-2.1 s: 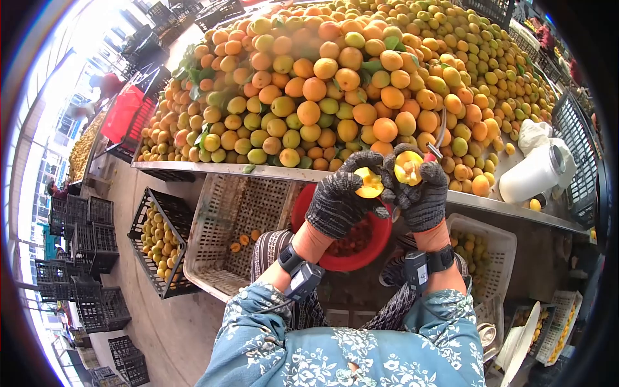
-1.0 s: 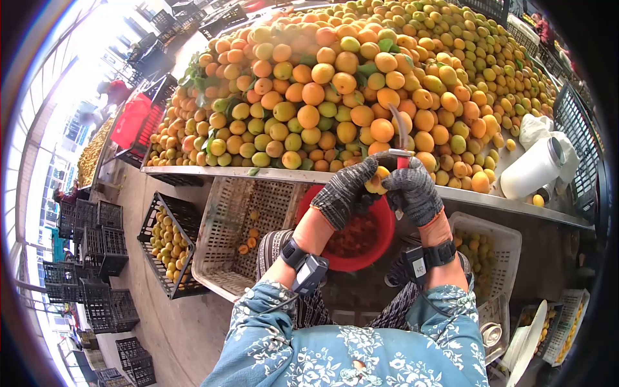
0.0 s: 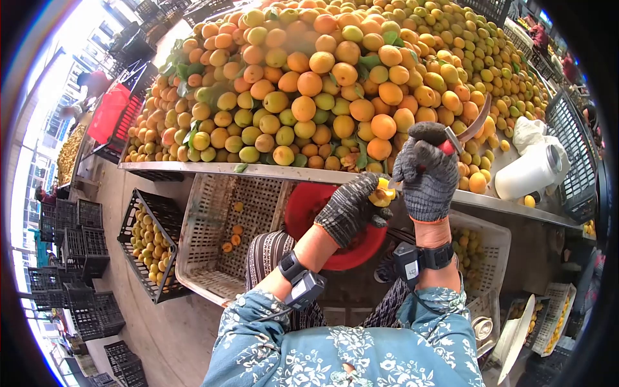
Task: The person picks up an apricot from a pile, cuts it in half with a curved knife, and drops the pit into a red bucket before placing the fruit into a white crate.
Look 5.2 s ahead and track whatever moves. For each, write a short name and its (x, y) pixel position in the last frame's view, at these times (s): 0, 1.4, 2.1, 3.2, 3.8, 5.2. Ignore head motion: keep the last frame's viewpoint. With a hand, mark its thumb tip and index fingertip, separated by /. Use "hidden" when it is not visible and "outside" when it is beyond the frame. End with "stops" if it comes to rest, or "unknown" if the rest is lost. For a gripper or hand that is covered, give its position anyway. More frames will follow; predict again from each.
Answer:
curved knife with red handle: (457, 139) (405, 149) (386, 162) (406, 137) (369, 173) (412, 146)
split yellow apricot: (383, 193) (363, 202) (361, 211) (359, 212) (352, 184) hidden
left hand: (369, 177)/(381, 178) (367, 190)/(368, 172) (373, 189)/(377, 191) (364, 189)/(372, 188) (338, 157)/(353, 171) (318, 114)/(293, 99)
right hand: (425, 142)/(416, 132) (361, 154)/(363, 147) (343, 185)/(348, 178) (377, 156)/(371, 149) (356, 186)/(356, 169) (395, 164)/(394, 160)

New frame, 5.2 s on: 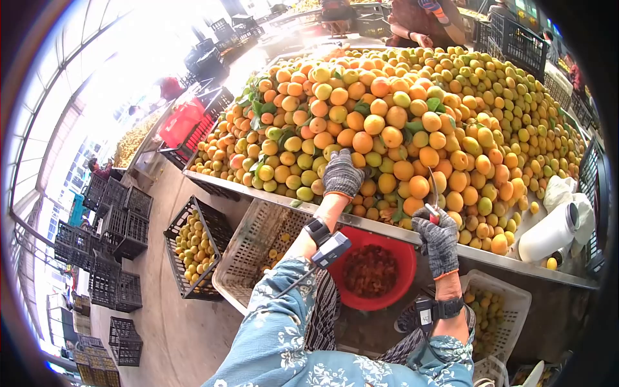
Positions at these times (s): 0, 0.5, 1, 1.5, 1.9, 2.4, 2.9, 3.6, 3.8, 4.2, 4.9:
curved knife with red handle: (434, 206) (419, 201) (383, 211) (381, 214) (383, 217) (386, 217) (385, 216) (388, 214) (390, 218) stops
yellow apricot: hidden (373, 191) (364, 191) (364, 190) (361, 192) (370, 198) (373, 198) (384, 200) (384, 204) stops
left hand: (366, 170)/(347, 154) (370, 200)/(374, 173) (373, 205)/(369, 176) (374, 203)/(370, 175) (359, 195)/(370, 180) (366, 194)/(377, 187) (369, 191)/(378, 182) (371, 188)/(385, 195) (376, 192)/(385, 193) (370, 187)/(379, 190) (375, 189)/(381, 191)
right hand: (419, 219)/(418, 216) (416, 215)/(415, 212) (386, 220)/(384, 219) (382, 224)/(382, 221) (384, 226)/(382, 223) (384, 224)/(382, 224) (383, 223)/(382, 220) (386, 222)/(385, 217) (387, 226)/(387, 223) stops

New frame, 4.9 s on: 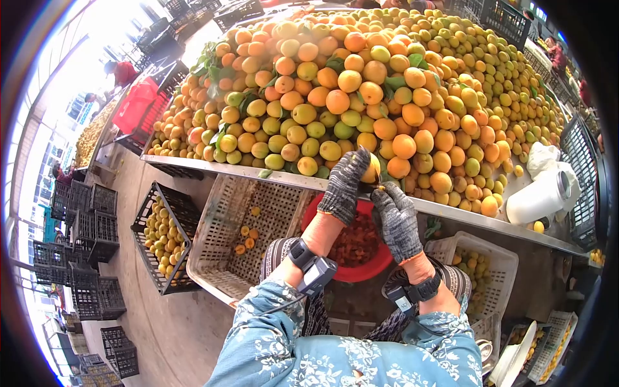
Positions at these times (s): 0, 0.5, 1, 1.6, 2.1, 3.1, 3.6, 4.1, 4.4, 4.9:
left hand: (358, 150)/(365, 152) (360, 150)/(366, 155) (366, 155)/(366, 152) (372, 156)/(369, 160) (355, 150)/(364, 157) (367, 157)/(361, 152) (355, 149)/(369, 155) (357, 151)/(359, 151) (355, 154)/(361, 151) (361, 156)/(367, 156)
right hand: (375, 194)/(373, 189) (375, 191)/(377, 178) (376, 190)/(375, 190) (371, 191)/(368, 189) (369, 187)/(367, 185) (368, 195)/(375, 186) (366, 193)/(368, 191) (367, 195)/(374, 179) (364, 194)/(368, 183) (365, 187)/(358, 186)

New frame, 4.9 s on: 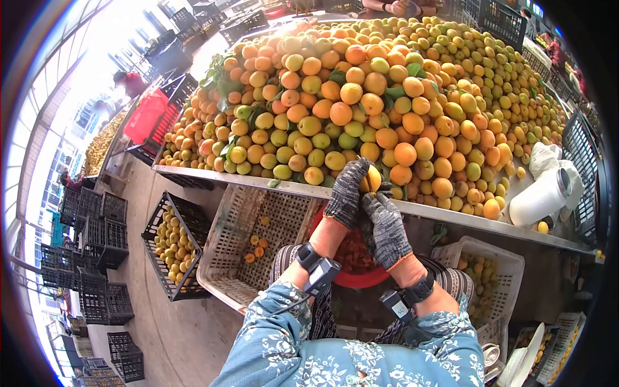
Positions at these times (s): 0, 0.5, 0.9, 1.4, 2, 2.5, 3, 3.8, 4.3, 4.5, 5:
curved knife with red handle: (371, 191) (373, 192) (390, 170) (420, 171) (429, 166) (462, 159) (473, 164) (459, 159) (459, 161) (461, 163) (456, 160)
yellow apricot: (370, 179) (348, 166) (384, 189) (387, 199) (393, 194) (394, 205) (404, 213) stops
left hand: (363, 165)/(369, 165) (337, 151)/(348, 154) (378, 164)/(378, 164) (385, 179)/(389, 177) (378, 177)/(390, 178) (392, 192)/(404, 187) (411, 228)/(415, 200) (407, 233)/(410, 206) (399, 224)/(409, 202) (405, 228)/(409, 204) (409, 228)/(411, 204)
right hand: (367, 194)/(361, 193) (374, 200)/(373, 202) (381, 191)/(383, 175) (397, 190)/(391, 176) (404, 195)/(402, 179) (439, 165)/(434, 160) (447, 163)/(438, 161) (445, 162)/(434, 165) (454, 161)/(442, 163) (455, 162)/(443, 163) (434, 167)/(427, 167)

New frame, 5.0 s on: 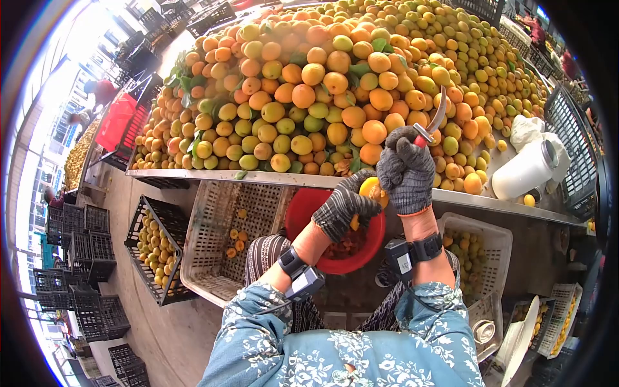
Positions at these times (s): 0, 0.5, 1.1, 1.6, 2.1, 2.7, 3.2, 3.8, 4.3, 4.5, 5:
curved knife with red handle: (427, 133) (418, 137) (426, 138) (391, 141) (368, 155) (480, 160) (483, 174) (379, 136) (347, 161) (346, 168) (358, 162)
yellow apricot: (373, 193) (373, 199) (367, 198) (350, 182) (326, 183) (252, 220) stops
orange apricot: hidden hidden hidden hidden hidden hidden hidden (350, 156) (309, 143) (312, 148) (343, 166)
left hand: (381, 208)/(383, 183) (381, 210)/(380, 185) (372, 180)/(380, 177) (342, 163)/(353, 164) (316, 157)/(334, 162) (244, 189)/(238, 182) (365, 167)/(367, 165) (352, 166)/(355, 149) (316, 152)/(315, 125) (328, 166)/(318, 131) (358, 190)/(351, 150)
right hand: (403, 141)/(395, 142) (401, 140)/(392, 146) (411, 137)/(400, 142) (365, 150)/(365, 148) (343, 175)/(350, 173) (466, 161)/(475, 158) (480, 184)/(483, 180) (360, 166)/(359, 137) (356, 164)/(350, 174) (353, 171)/(346, 180) (367, 167)/(361, 172)

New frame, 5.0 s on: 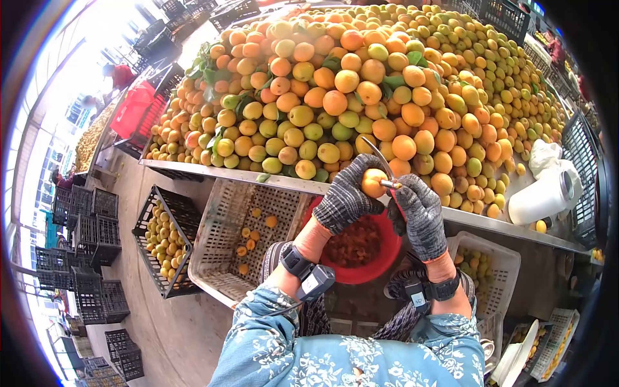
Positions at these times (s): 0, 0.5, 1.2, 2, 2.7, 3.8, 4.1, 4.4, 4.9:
curved knife with red handle: (391, 181) (389, 187) (381, 193) (384, 195) (381, 191) (379, 187) (387, 183) (384, 182) (380, 186)
orange apricot: (374, 183) (374, 187) (369, 194) (353, 171) (367, 179) (357, 162) (372, 168) stops
left hand: (387, 208)/(384, 167) (382, 210)/(381, 175) (375, 201)/(370, 185) (363, 179)/(364, 154) (355, 169)/(373, 165) (346, 153)/(358, 152) (378, 168)/(374, 156) (369, 164)/(376, 158) (367, 164)/(375, 166)
right hand: (400, 188)/(392, 191) (390, 196)/(392, 193) (381, 201)/(385, 198) (387, 203)/(384, 206) (380, 198)/(377, 202) (383, 195)/(376, 203) (388, 190)/(382, 199) (385, 190)/(381, 194) (380, 195)/(377, 193)

